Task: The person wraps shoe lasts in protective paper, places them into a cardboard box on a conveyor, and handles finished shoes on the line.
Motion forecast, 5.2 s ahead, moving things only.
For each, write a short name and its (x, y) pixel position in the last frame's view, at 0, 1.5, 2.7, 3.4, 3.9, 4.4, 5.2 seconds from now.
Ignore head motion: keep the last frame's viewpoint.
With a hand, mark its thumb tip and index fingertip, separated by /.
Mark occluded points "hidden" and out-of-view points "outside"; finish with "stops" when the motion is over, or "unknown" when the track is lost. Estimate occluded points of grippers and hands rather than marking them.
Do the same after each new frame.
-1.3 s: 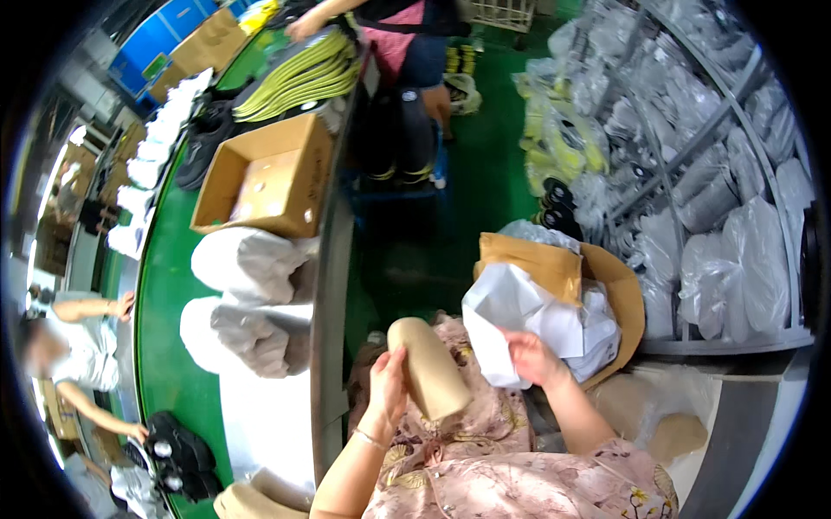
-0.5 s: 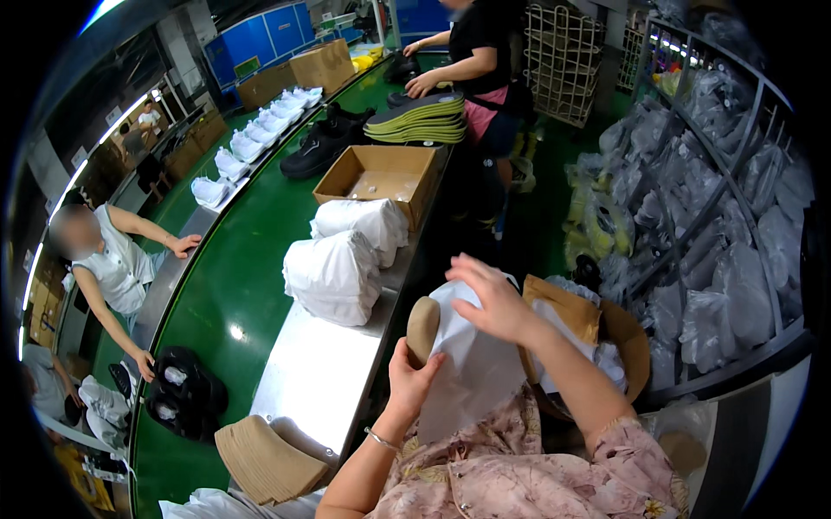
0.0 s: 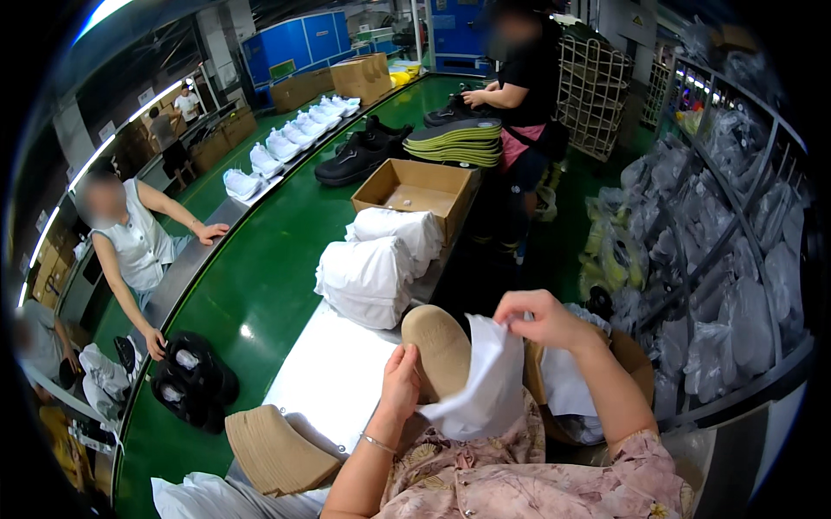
white wrapping paper sheet: (484, 383) (472, 339) (486, 328) (463, 341) (458, 333) (462, 327) (447, 292)
left hand: (413, 347)/(423, 340) (439, 332)/(442, 321) (437, 331)/(425, 317) (428, 339)/(464, 329) (417, 323)/(464, 314) (440, 319)/(470, 312) (409, 294)/(478, 277)
right hand: (510, 325)/(498, 324) (494, 406)/(489, 388) (484, 340)/(502, 272) (500, 319)/(488, 324) (503, 310)/(488, 306) (519, 323)/(500, 298) (493, 327)/(489, 321)

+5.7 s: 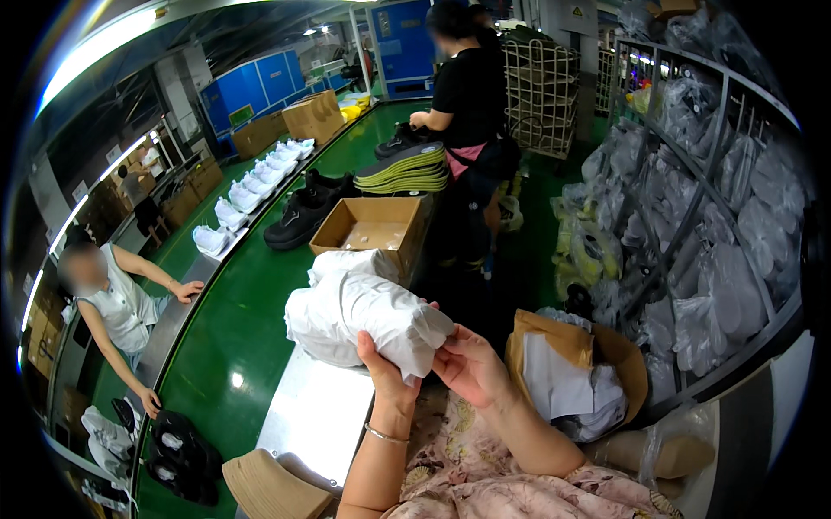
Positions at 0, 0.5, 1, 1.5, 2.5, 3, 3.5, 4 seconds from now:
white wrapping paper sheet: (393, 322) (401, 321) (410, 317) (420, 308) (353, 206) (347, 202) (337, 179) (317, 214)
black sneaker: (325, 191) (325, 191) (325, 191) (325, 191) (325, 191) (325, 191) (325, 191) (299, 216)
left hand: (353, 333)/(411, 302) (392, 345)/(424, 313) (428, 336)/(426, 315) (371, 282)/(354, 278) (299, 199)/(307, 205) (304, 204)/(313, 208) (308, 201)/(306, 211) (307, 213)/(302, 216)
right hand: (451, 335)/(441, 327) (475, 324)/(443, 314) (440, 363)/(467, 315) (452, 339)/(468, 295) (359, 200)/(367, 191) (351, 187)/(358, 180) (347, 177)/(348, 165) (324, 220)/(317, 209)

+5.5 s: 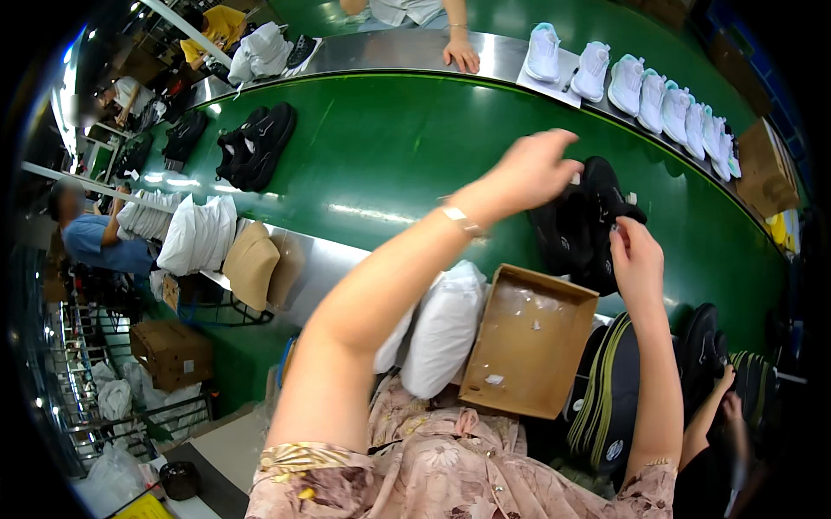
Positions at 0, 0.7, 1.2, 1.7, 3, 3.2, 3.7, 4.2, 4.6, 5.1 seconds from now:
white paper-wrapped shoe form: (393, 340) (402, 313) (367, 297) (443, 289) (586, 246) (567, 237) (556, 263) (540, 211) (526, 201) hidden
black sneaker: (558, 227) (558, 227) (558, 227) (558, 227) (558, 227) (558, 227) (558, 227) (513, 169) stops
left hand: (574, 171)/(568, 143) (384, 311)/(388, 306) (345, 272)/(379, 265) (446, 252)/(464, 253) (482, 157)/(473, 166) (521, 182)/(524, 184) (540, 207)/(541, 216) (530, 191)/(535, 171) (526, 182)/(530, 174) (525, 182)/(529, 175)
right hand: (617, 237)/(618, 229) (381, 359)/(430, 344) (376, 361)/(425, 343) (462, 335)/(478, 317) (598, 280)/(622, 266) (577, 280)/(602, 265) (567, 288)/(589, 277) (538, 239)/(548, 215) (525, 223)/(538, 200) (519, 211)/(525, 200)

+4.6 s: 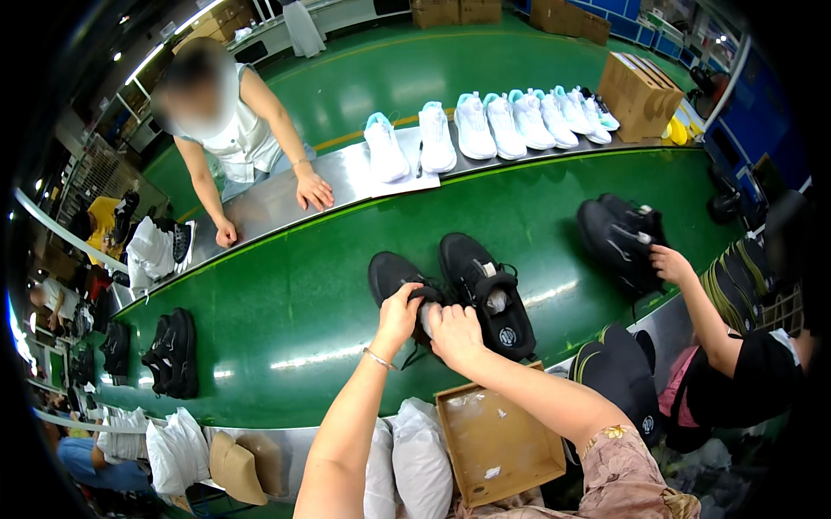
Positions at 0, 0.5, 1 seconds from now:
right hand: (439, 332)/(439, 306) (428, 322)/(429, 308) (418, 321)/(420, 305)

